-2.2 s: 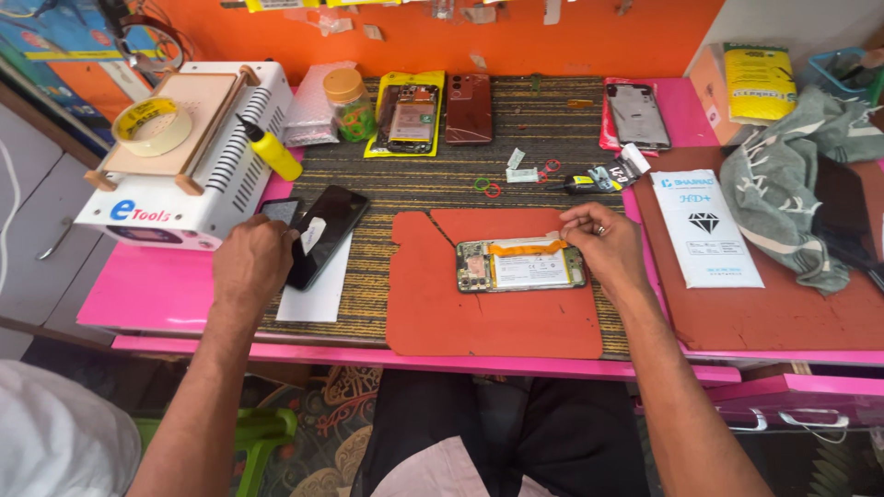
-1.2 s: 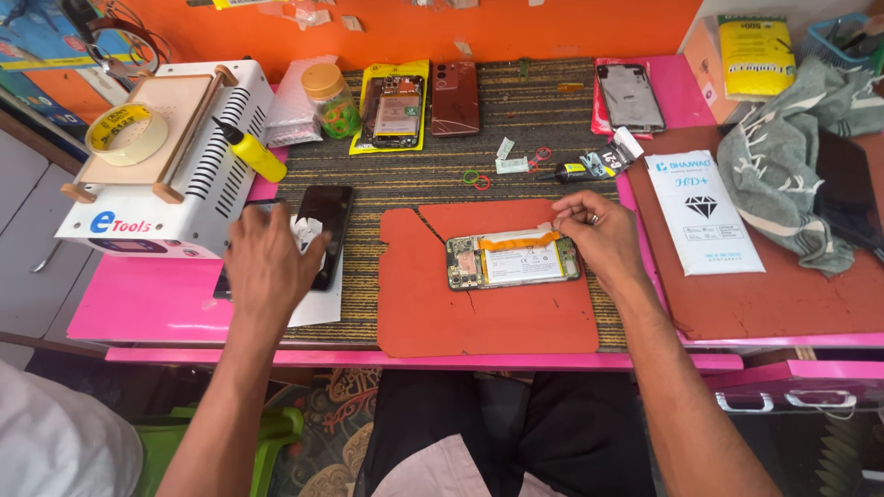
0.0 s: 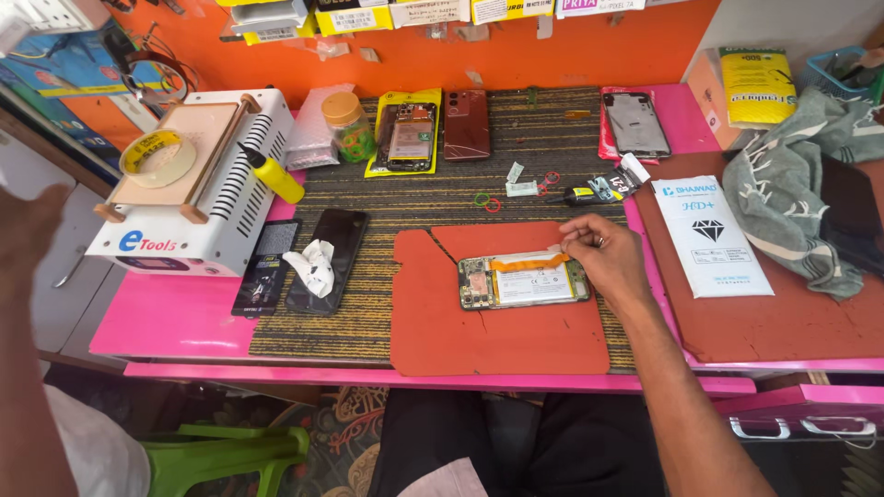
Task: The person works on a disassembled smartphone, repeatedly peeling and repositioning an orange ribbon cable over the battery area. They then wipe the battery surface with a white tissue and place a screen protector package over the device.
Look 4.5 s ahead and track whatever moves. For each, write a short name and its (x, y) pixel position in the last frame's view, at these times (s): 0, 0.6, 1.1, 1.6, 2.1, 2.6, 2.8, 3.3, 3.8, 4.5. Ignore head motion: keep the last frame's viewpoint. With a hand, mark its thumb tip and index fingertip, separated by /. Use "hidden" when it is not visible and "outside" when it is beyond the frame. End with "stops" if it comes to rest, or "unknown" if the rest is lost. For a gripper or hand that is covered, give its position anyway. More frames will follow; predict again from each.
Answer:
yellow squeeze bottle with black nozzle: (276, 177) (274, 167) (279, 154) (342, 160) (345, 172) stops
left hand: (64, 180)/(31, 163) (305, 172)/(267, 186) (302, 168)/(275, 177) (358, 181)/(331, 174) (279, 200)/(277, 196) (318, 187)/(326, 174) (319, 188)/(324, 180) (313, 180)/(317, 175) (298, 252)/(275, 255) (269, 206)/(262, 205)

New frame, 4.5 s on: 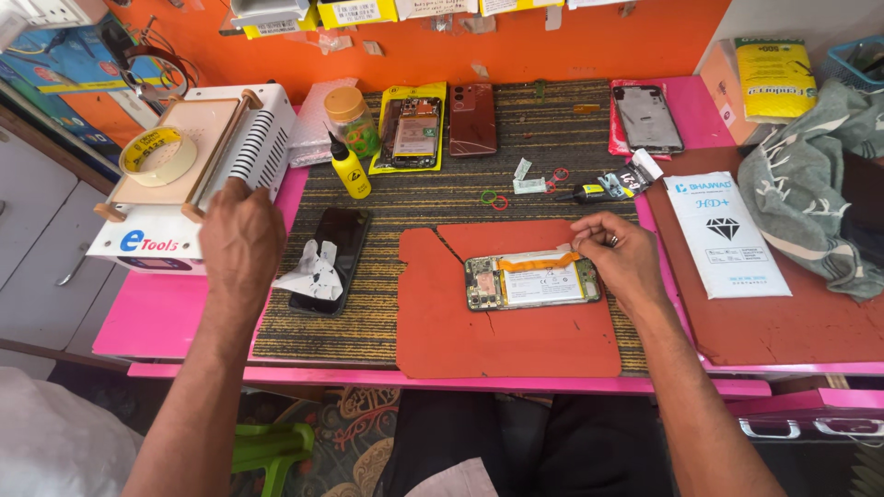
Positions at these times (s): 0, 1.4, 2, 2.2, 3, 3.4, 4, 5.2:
small white adhesive strip: hidden (333, 254) (330, 248) (378, 255) (515, 221) (521, 225) stops
left hand: (272, 206)/(266, 205) (335, 253)/(333, 249) (332, 247)/(331, 237) (372, 252)/(379, 240) (511, 230)/(514, 218) (518, 233)/(513, 226) (516, 239)/(517, 225) (511, 237)/(514, 229)
right hand: (577, 245)/(572, 230) (580, 244)/(575, 229) (579, 247)/(573, 231) (580, 244)/(573, 229) (528, 224)/(526, 217) (525, 227)/(524, 218) (534, 230)/(535, 221) (524, 231)/(526, 225)

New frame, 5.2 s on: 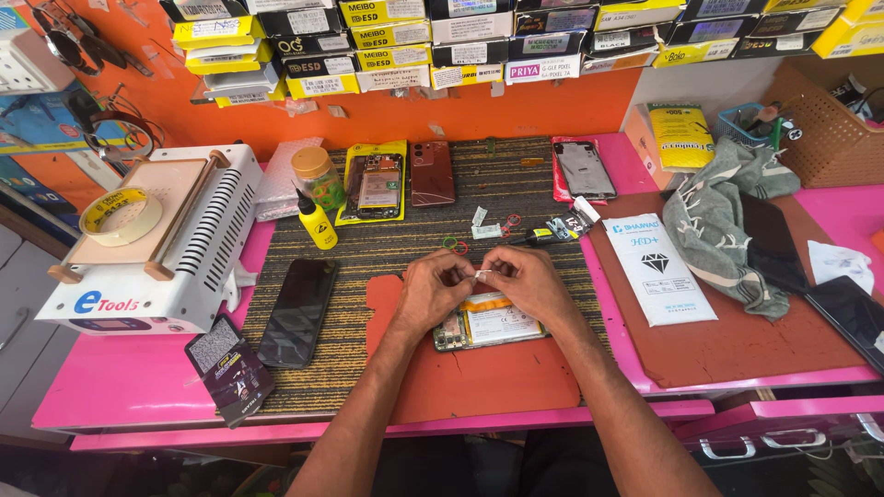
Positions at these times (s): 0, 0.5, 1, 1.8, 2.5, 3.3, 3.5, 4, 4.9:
right hand: (481, 276)/(483, 270) (479, 277)/(482, 271) (479, 278)/(482, 271) (481, 278)/(482, 271) (486, 276)/(486, 270) (483, 272)/(479, 265) (481, 274)/(478, 268) (496, 264)/(498, 258) (482, 275)/(485, 265)

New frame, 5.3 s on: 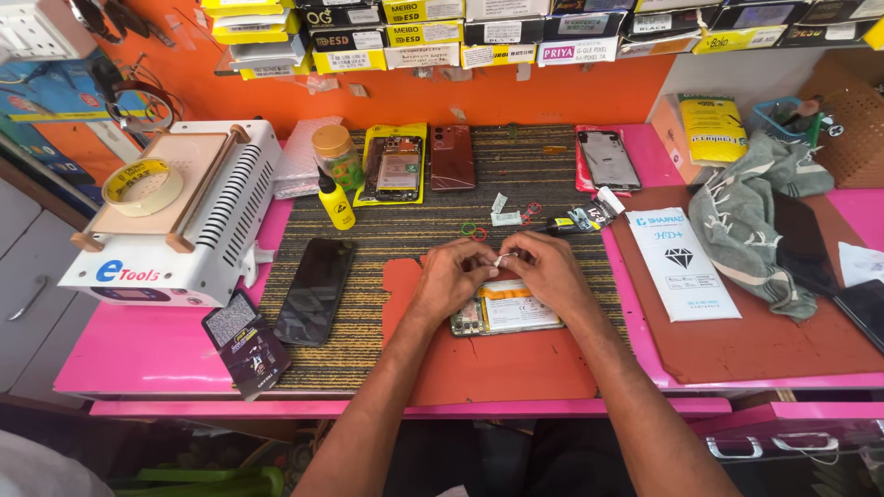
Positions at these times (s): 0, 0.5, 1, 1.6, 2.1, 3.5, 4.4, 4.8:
left hand: (493, 271)/(492, 257) (488, 269)/(489, 258) (486, 270)/(485, 259) (482, 271)/(479, 263) (484, 271)/(481, 265) (486, 277)/(482, 273) (488, 267)/(486, 263) (482, 260)/(481, 257)

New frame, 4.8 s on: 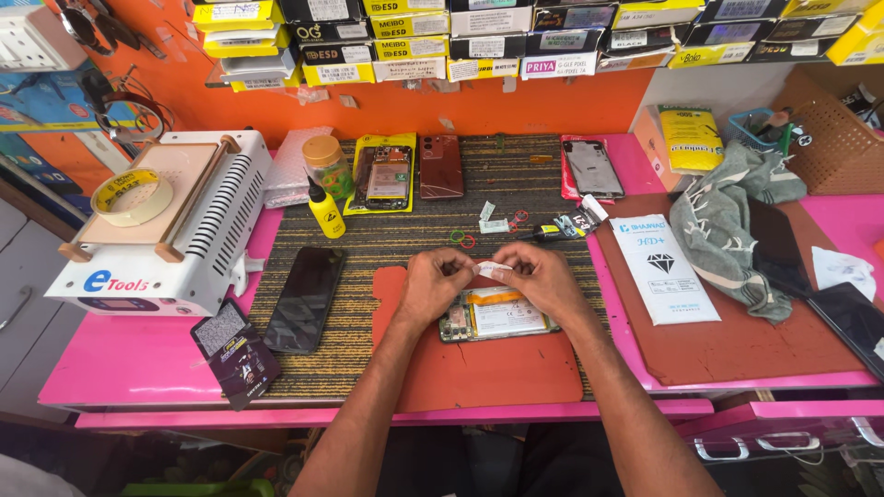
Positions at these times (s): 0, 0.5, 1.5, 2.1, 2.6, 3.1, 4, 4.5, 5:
left hand: (474, 268)/(474, 265) (475, 281)/(477, 271) (483, 281)/(482, 271) (484, 283)/(481, 275) (479, 286)/(481, 279) (475, 286)/(478, 283) (481, 283)/(476, 275) stops

